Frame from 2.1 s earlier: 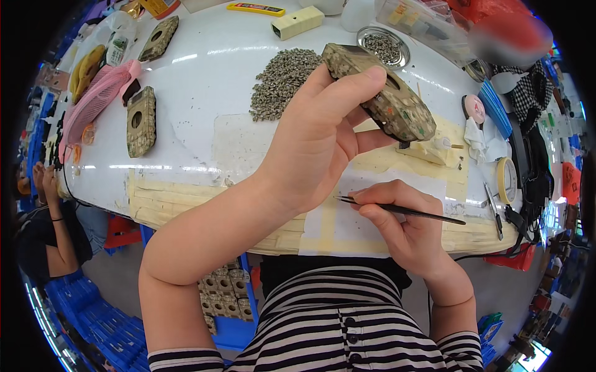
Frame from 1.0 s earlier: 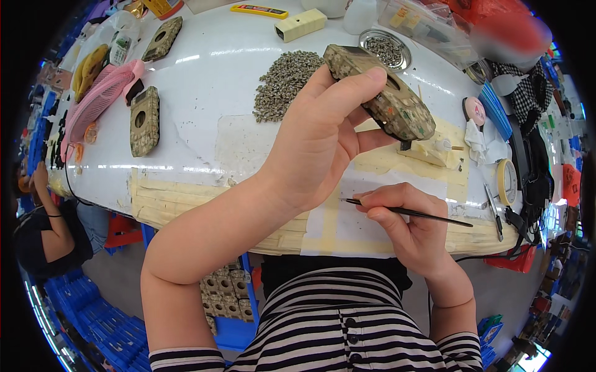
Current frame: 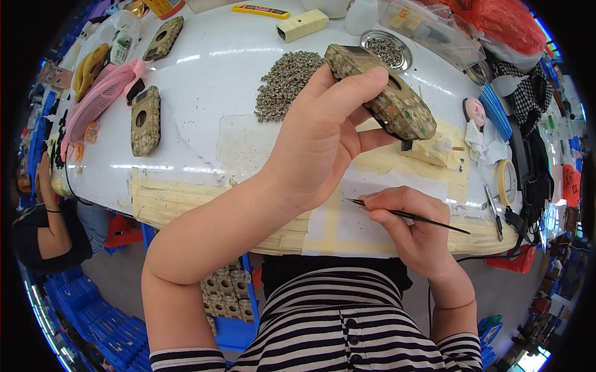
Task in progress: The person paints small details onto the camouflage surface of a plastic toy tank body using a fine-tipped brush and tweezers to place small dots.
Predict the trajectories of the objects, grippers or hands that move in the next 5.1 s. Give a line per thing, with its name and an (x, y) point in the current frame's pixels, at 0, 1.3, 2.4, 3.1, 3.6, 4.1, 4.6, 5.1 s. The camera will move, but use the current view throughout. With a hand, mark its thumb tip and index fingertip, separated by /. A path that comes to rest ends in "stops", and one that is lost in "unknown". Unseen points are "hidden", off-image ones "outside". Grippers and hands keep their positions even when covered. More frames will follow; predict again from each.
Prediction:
camouflage toy tank body: hidden (383, 93) (376, 83) (377, 85) (375, 85) (381, 99) stops
black tweezers: (408, 216) (406, 216) (408, 195) (409, 195) (451, 210) (517, 156) (501, 151) (496, 155)
right hand: (369, 217)/(373, 206) (366, 217)/(370, 206) (365, 206)/(377, 193) (365, 205)/(378, 194) (403, 216)/(418, 203) (493, 140)/(483, 135) (467, 138)/(463, 128) (456, 141)/(457, 130)

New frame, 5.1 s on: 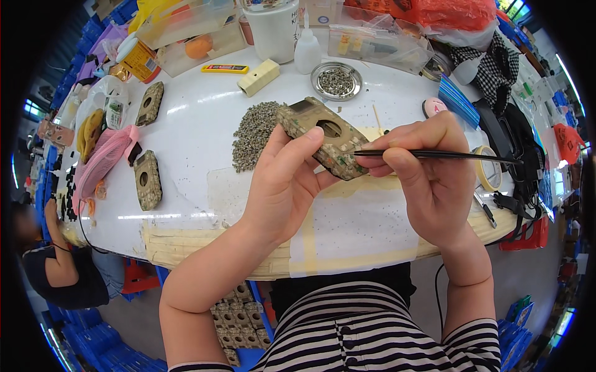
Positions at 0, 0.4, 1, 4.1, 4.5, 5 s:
black tweezers: (434, 154) (433, 157) (433, 154) hidden (526, 351) (484, 233)

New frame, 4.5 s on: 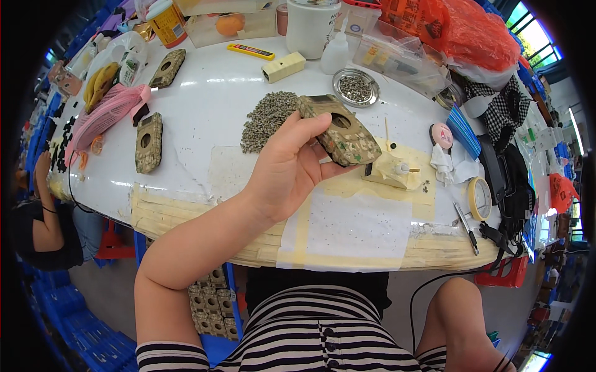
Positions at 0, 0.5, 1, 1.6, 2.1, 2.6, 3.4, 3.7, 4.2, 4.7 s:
camouflage toy tank body: (338, 129) (339, 133) (338, 136) (341, 143) (350, 153) (350, 152) (351, 154) (350, 154) (342, 148) (334, 140)
black tweezers: (503, 363) (472, 247) (443, 197) (460, 206) (434, 187) (431, 184) (433, 182) (434, 183) (456, 203) (464, 218)
thin wooden-handled applicator: (413, 170) (413, 170) (413, 170) (430, 171) (385, 161) (382, 163) (384, 166) (386, 163) (429, 174) (406, 168)
left hand: (316, 112)/(341, 111) (313, 114)/(340, 113) (317, 118)/(340, 113) (322, 124)/(343, 115) (331, 130)/(350, 115) (333, 133)/(345, 116) (333, 133)/(346, 115) (331, 131)/(348, 116) (321, 123)/(345, 116) (312, 119)/(342, 117)
right hand: outside (501, 307)/(465, 230) (425, 173)/(431, 162) (432, 178)/(444, 169) (392, 170)/(398, 159) (391, 165)/(395, 158) (394, 165)/(397, 158) (399, 162)/(399, 157) (433, 173)/(443, 169) (451, 214)/(456, 174)

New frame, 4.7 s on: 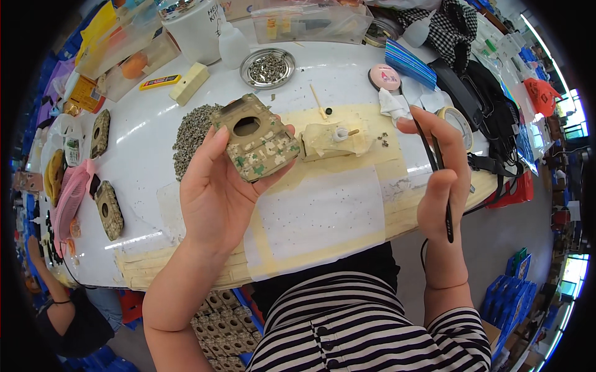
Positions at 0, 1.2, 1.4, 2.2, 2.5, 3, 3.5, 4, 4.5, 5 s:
black tweezers: (438, 169) (391, 256) (391, 256) (391, 255) (400, 254) (394, 261) (389, 260) stops
right hand: (416, 171)/(412, 118) (372, 249)/(373, 237) (371, 248)/(372, 236) (370, 248)/(370, 236) (372, 248)/(384, 236) (371, 254)/(381, 242) (368, 251)/(379, 242) stops

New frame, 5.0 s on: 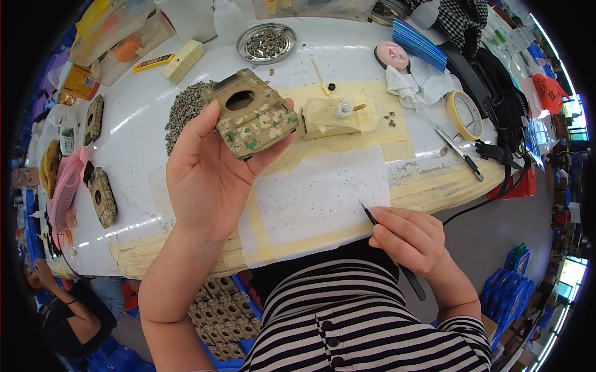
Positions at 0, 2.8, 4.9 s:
black tweezers: (393, 249) (420, 207) (393, 253)
right hand: (371, 237)/(383, 231) (390, 207)/(390, 205) (368, 240)/(378, 227)

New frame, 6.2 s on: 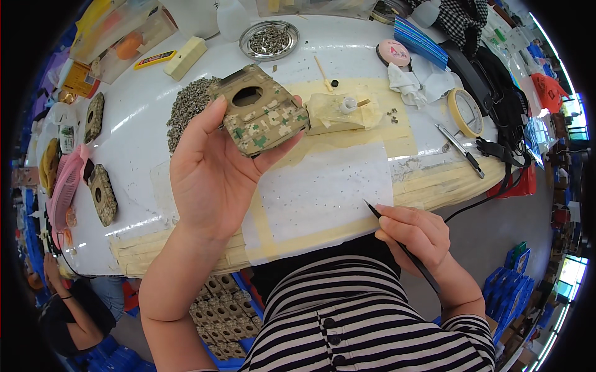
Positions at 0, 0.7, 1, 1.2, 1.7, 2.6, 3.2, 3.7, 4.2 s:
black tweezers: (404, 246) (456, 109) (406, 87) (394, 84) (379, 89) (382, 94) stops
right hand: (377, 232)/(386, 222) (390, 126)/(397, 98) (323, 126)/(329, 102) (318, 121)/(320, 109) (314, 130)/(313, 108) (312, 124)/(310, 109) stops

